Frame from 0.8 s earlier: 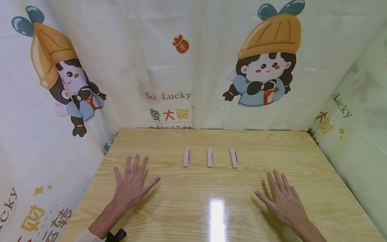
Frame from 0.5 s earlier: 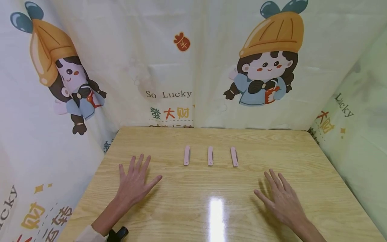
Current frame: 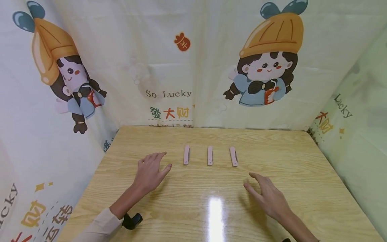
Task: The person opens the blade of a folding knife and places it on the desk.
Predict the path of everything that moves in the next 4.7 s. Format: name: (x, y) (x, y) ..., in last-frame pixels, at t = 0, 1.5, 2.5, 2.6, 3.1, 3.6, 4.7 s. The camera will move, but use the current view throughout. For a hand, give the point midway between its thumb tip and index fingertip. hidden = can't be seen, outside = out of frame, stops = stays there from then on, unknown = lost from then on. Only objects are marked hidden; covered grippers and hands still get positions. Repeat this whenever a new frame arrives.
pink folding knife: (187, 155) (188, 153) (190, 163) (190, 163) (198, 168) (203, 178) (204, 186)
left hand: (167, 160) (186, 155) (190, 159) (190, 160) (198, 165) (203, 176) (205, 183)
right hand: (248, 180) (219, 185) (215, 186) (215, 185) (212, 180) (208, 176) (210, 180)

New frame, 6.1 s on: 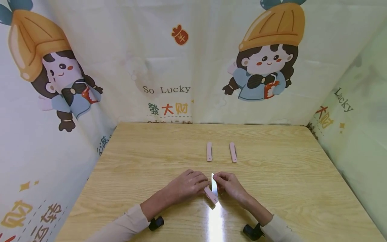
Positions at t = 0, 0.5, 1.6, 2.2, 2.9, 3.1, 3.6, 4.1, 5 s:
pink folding knife: (210, 194) (208, 193) (201, 187) (200, 186) (202, 181) (202, 179) (199, 176) (192, 168) (193, 149)
left hand: (208, 190) (204, 189) (196, 192) (196, 191) (196, 186) (195, 185) (194, 182) (191, 172) (190, 155)
right hand: (213, 180) (215, 179) (223, 177) (225, 178) (225, 176) (225, 175) (227, 174) (225, 177) (226, 180)

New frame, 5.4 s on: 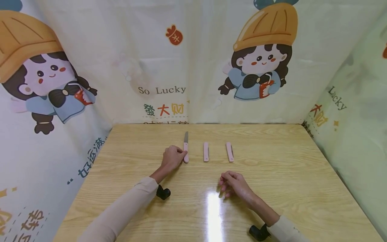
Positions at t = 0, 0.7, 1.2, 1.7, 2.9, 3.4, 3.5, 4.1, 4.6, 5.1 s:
pink folding knife: (206, 152) (206, 152) (206, 152) (206, 153) (212, 165) (216, 169) (216, 169) (217, 173) (215, 174) (214, 174)
left hand: (185, 154) (193, 145) (208, 148) (209, 151) (215, 165) (219, 171) (219, 171) (220, 175) stops
right hand: (221, 180) (220, 180) (217, 181) (217, 182) (220, 170) (219, 168) (219, 168) (221, 175) (220, 172) (220, 172)

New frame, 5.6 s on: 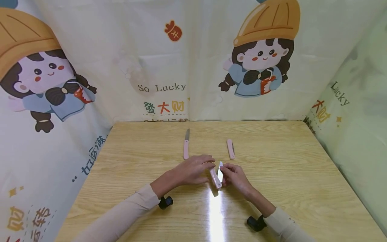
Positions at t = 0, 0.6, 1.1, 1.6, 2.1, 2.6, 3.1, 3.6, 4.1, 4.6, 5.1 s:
pink folding knife: (215, 178) (216, 185) (215, 184) (212, 180) (209, 175) (210, 176) (208, 156) (206, 147) stops
left hand: (213, 176) (212, 181) (209, 184) (206, 183) (203, 179) (204, 181) (205, 165) (206, 153) (206, 155) (204, 155) (203, 153)
right hand: (220, 171) (220, 174) (222, 172) (227, 169) stops

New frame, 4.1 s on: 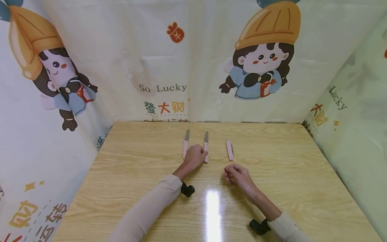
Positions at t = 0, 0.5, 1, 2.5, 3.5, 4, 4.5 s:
pink folding knife: (230, 151) (230, 151) (230, 151) (229, 151) (225, 152) (221, 162) (217, 163)
left hand: (205, 156) (204, 156) (202, 154) (211, 167) (220, 163) (222, 163) (220, 166)
right hand: (226, 171) (226, 169) (227, 169) (227, 151) (225, 151) (220, 161) (217, 159)

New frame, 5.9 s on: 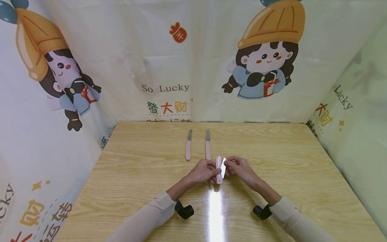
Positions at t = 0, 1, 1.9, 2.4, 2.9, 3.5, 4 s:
pink folding knife: (219, 170) (223, 171) (223, 183) (221, 183) (217, 180) (213, 177) (211, 174)
left hand: (222, 173) (221, 160) (218, 182) (216, 182) (211, 178) (208, 177) (205, 176)
right hand: (225, 164) (230, 163) (223, 169) (225, 169) (228, 167) (233, 168) (235, 169)

